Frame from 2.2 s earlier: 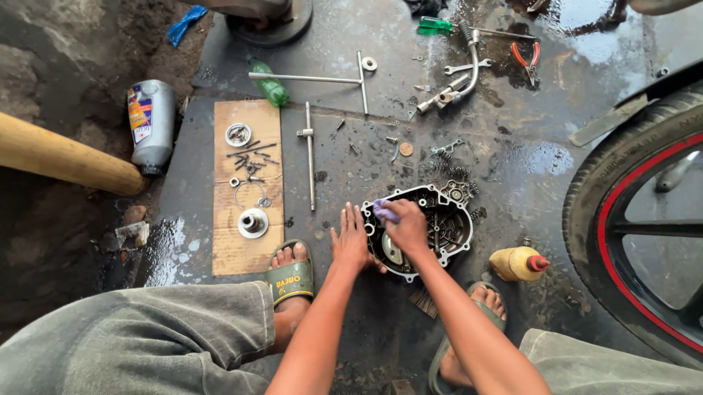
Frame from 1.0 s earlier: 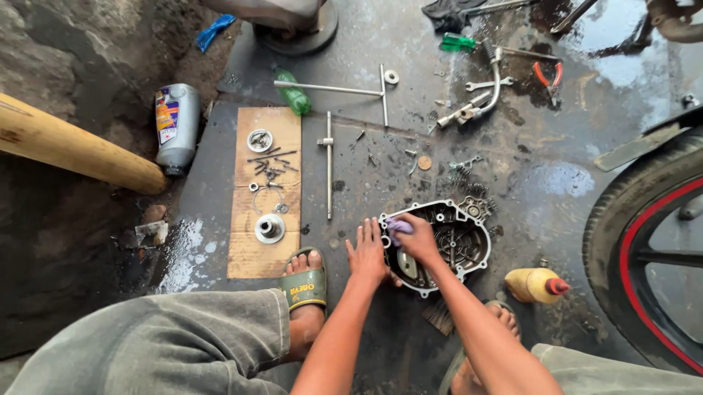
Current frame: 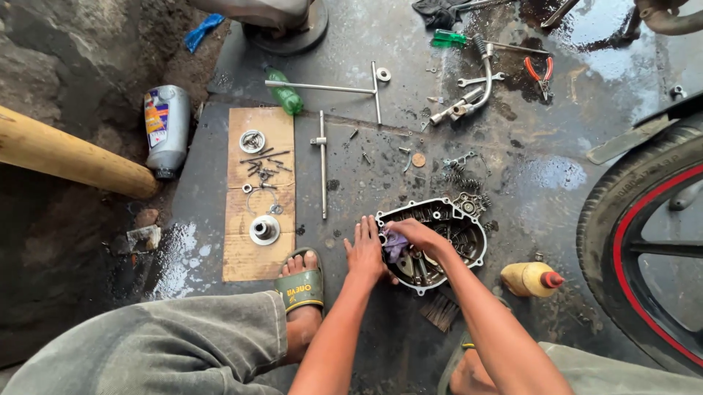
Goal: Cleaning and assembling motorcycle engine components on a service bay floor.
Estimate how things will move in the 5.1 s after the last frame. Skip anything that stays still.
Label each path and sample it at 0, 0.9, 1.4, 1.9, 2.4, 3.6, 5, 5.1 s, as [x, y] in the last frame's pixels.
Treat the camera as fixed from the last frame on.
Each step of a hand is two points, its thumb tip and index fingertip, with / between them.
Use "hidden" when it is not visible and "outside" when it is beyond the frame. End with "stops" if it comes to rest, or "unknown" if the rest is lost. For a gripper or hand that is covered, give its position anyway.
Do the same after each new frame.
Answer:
purple cleaning rag: [394, 244] [394, 226] [414, 226] [398, 229] stops
right hand: [389, 227]/[386, 237] [386, 226]/[403, 221] [415, 212]/[414, 213] [399, 237]/[390, 224] [398, 233]/[388, 228] [391, 226]/[403, 223] stops

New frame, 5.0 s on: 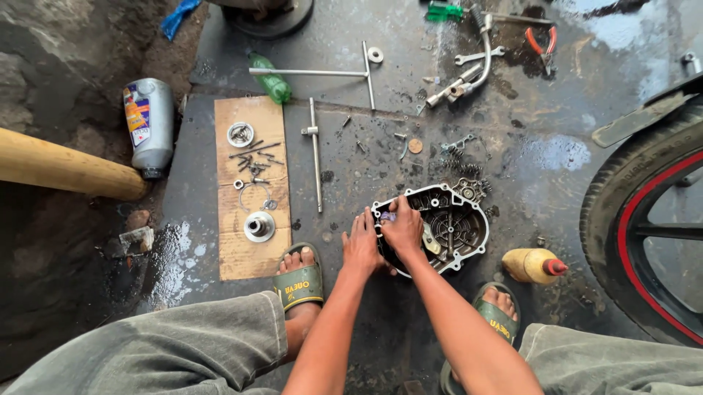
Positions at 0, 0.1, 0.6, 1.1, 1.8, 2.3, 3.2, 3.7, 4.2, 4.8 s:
purple cleaning rag: [389, 217] [390, 216] [417, 224] [417, 244] [428, 222] [421, 221] [424, 213] [451, 194] [435, 201] [433, 200]
right hand: [384, 217]/[394, 208] [381, 219]/[395, 209] [417, 211]/[420, 204] [410, 230]/[413, 226] [433, 215]/[435, 202] [429, 220]/[425, 203] [432, 215]/[426, 202] [447, 194]/[449, 180] [444, 214]/[445, 191] [444, 195]/[440, 194]

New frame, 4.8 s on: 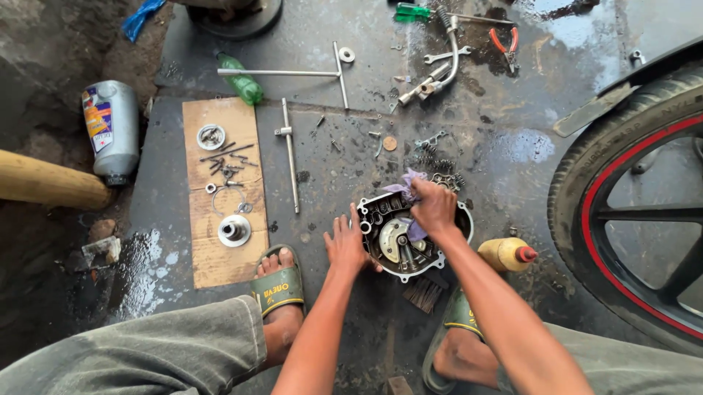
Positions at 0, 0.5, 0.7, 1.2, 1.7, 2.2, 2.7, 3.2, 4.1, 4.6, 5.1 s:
purple cleaning rag: [411, 197] [395, 207] [399, 206] [389, 208] [381, 211] [394, 211] stops
left hand: [381, 271]/[349, 204] [383, 271]/[338, 220] [383, 272]/[339, 220] [389, 273]/[339, 221] [383, 269]/[349, 218] [376, 257]/[352, 225] [368, 243]/[354, 226] [351, 205]/[349, 199] [354, 232]/[355, 225] [362, 238]/[362, 245] [376, 234]/[376, 234]
right hand: [421, 192]/[417, 192] [378, 226]/[361, 213] [375, 231]/[359, 217] [364, 213]/[364, 199] [397, 198]/[404, 194] [387, 252]/[392, 252] [389, 253]/[394, 251] [394, 252]/[398, 250] [393, 253]/[394, 249] stops

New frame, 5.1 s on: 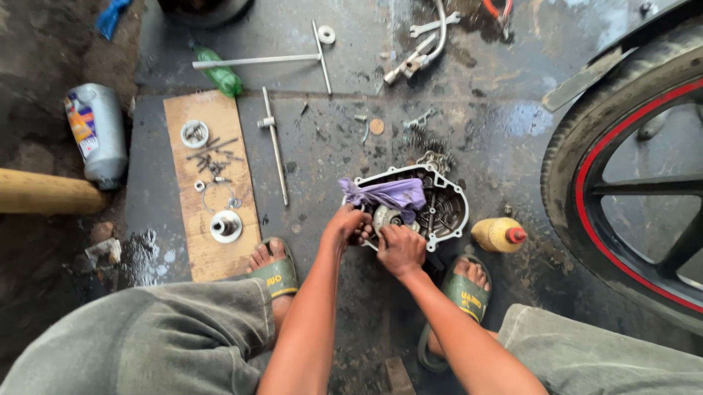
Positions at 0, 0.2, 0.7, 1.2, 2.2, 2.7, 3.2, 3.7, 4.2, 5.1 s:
purple cleaning rag: [390, 194] [390, 194] [390, 202] [364, 204] [392, 189] [367, 201] [378, 198] [379, 202] [363, 205] [369, 194]
metal engine clutch cover: [410, 210] [413, 214] [403, 217] [399, 226] [399, 226] [399, 226] [399, 226] [399, 226] [392, 214] [399, 224]
left hand: [369, 221]/[369, 220] [358, 222]/[366, 211] [365, 216]/[364, 203] [348, 213]/[342, 211] [331, 219]/[331, 215] [342, 222]/[340, 215] [342, 222]/[343, 216] [342, 230]/[325, 222] [344, 237]/[318, 222] unknown
right hand: [381, 239]/[384, 237] [384, 239]/[386, 237] [378, 252]/[378, 250] [382, 219]/[386, 214] [414, 166]/[424, 165] [347, 229]/[348, 218] [364, 233]/[362, 227] [353, 231]/[359, 227] [353, 240]/[344, 227] [356, 223]/[360, 218]

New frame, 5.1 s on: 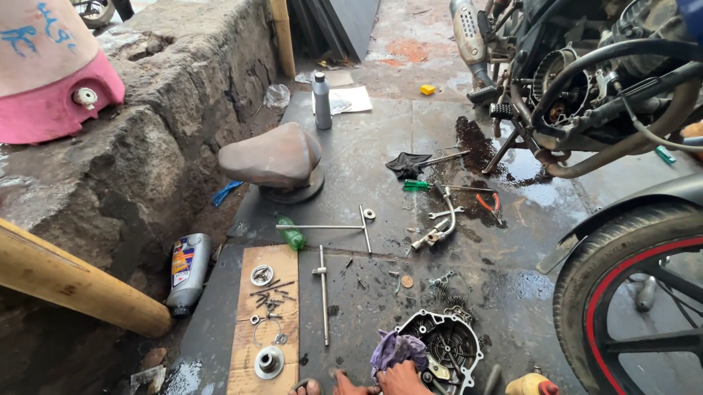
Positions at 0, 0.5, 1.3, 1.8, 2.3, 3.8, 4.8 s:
purple cleaning rag: [398, 351] [404, 368] [411, 341] [429, 342] [446, 350] [445, 370] [442, 378]
metal engine clutch cover: [435, 355] [435, 355] [435, 355] [435, 355] [435, 355] [427, 368] [429, 368]
right hand: [385, 383]/[389, 377] [392, 391]/[387, 382] [413, 331]/[408, 333] [428, 329]/[428, 323] [437, 338]/[437, 325] [454, 374]/[442, 358] [450, 378]/[439, 365]

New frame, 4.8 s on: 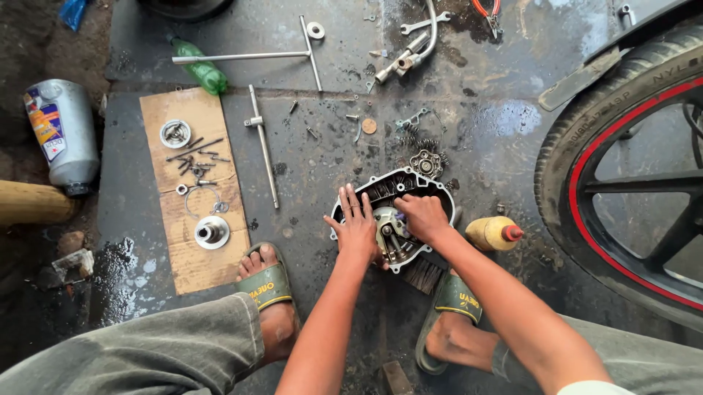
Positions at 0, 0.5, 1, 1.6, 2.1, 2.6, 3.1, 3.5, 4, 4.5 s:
purple cleaning rag: [402, 217] [414, 213] [408, 225] [401, 218] [403, 213] [399, 215] [410, 228] [402, 227] [409, 232] [409, 211]
right hand: [410, 217]/[401, 206] [417, 216]/[410, 207] [415, 224]/[406, 211] [398, 207]/[409, 197] [411, 228]/[406, 219] [407, 222]/[401, 213] [415, 232]/[407, 227] [405, 225]/[398, 218] [413, 238]/[411, 229] [410, 208]/[413, 200]

